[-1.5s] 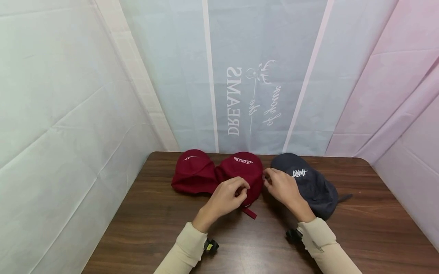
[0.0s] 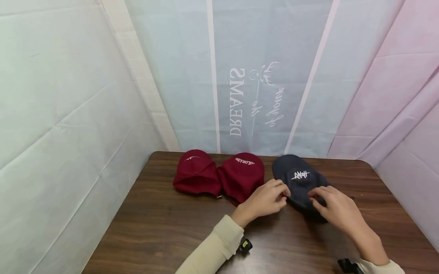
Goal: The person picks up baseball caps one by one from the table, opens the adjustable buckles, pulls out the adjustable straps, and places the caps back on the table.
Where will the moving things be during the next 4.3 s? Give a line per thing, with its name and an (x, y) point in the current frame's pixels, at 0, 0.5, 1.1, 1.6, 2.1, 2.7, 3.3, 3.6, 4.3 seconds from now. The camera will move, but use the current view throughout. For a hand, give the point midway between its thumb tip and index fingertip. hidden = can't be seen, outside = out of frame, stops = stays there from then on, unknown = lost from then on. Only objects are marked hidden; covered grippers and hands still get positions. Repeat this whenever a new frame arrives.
dark gray baseball cap: (304, 184) (305, 186) (304, 186) (302, 186) (298, 182) (299, 181) (300, 186) (296, 182) (294, 171)
left hand: (292, 199) (298, 202) (309, 208) (303, 203) (300, 197) (299, 187) (295, 177) (291, 172) (296, 185)
right hand: (315, 201) (338, 212) (327, 214) (324, 211) (323, 204) (324, 192) (322, 179) (319, 173) (316, 161)

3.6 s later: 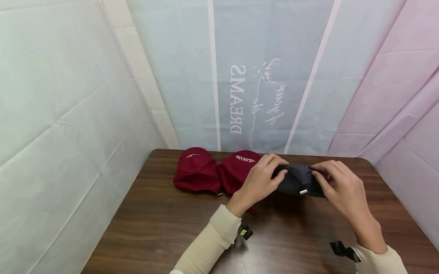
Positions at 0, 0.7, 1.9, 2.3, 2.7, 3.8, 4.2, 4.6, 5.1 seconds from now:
dark gray baseball cap: (297, 180) (295, 169) (294, 167) (293, 165) (294, 180) (288, 201) (286, 206) (285, 206) (286, 214)
left hand: (292, 170) (296, 183) (288, 170) (287, 168) (287, 167) (289, 176) (293, 179) (286, 174) (288, 176)
right hand: (320, 171) (317, 159) (303, 174) (311, 172) (316, 167) (302, 172) (298, 177) (297, 177) (294, 177)

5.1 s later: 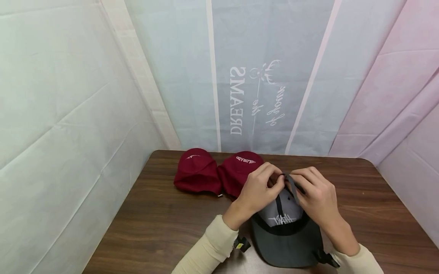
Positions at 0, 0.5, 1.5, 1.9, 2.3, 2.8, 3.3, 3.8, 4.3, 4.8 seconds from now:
left hand: (287, 179) (284, 179) (277, 177) (278, 176) (283, 180) (285, 182) (281, 183) (278, 184) (271, 183) (271, 182)

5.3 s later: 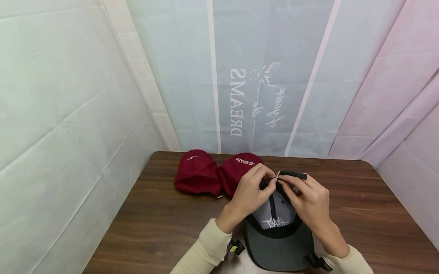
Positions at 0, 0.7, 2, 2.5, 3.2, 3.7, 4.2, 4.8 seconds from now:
left hand: (279, 180) (274, 181) (265, 180) (260, 176) (262, 180) (265, 182) (273, 183) (267, 179)
right hand: (285, 181) (282, 182) (296, 178) (299, 176) (298, 174) (296, 173) (293, 174) (292, 180)

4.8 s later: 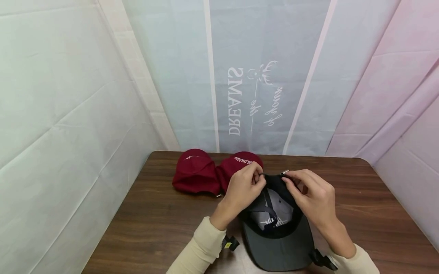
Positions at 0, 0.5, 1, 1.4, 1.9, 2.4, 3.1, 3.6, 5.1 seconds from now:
dark gray baseball cap: (276, 220) (269, 214) (261, 213) (257, 212) (258, 211) (266, 202) (278, 184) (284, 174) (286, 177)
left hand: (266, 177) (260, 170) (251, 169) (245, 169) (247, 170) (249, 169) (261, 172) (268, 177) (284, 193)
right hand: (290, 178) (289, 182) (285, 190) (283, 202) (290, 212) (297, 205) (314, 188) (321, 182) (318, 184)

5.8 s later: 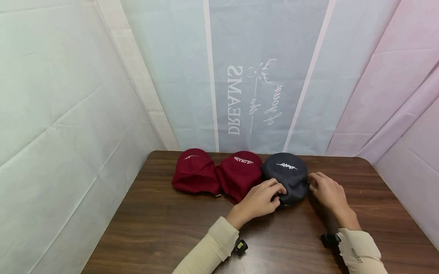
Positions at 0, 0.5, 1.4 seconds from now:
left hand: (286, 198) (283, 197) (264, 194)

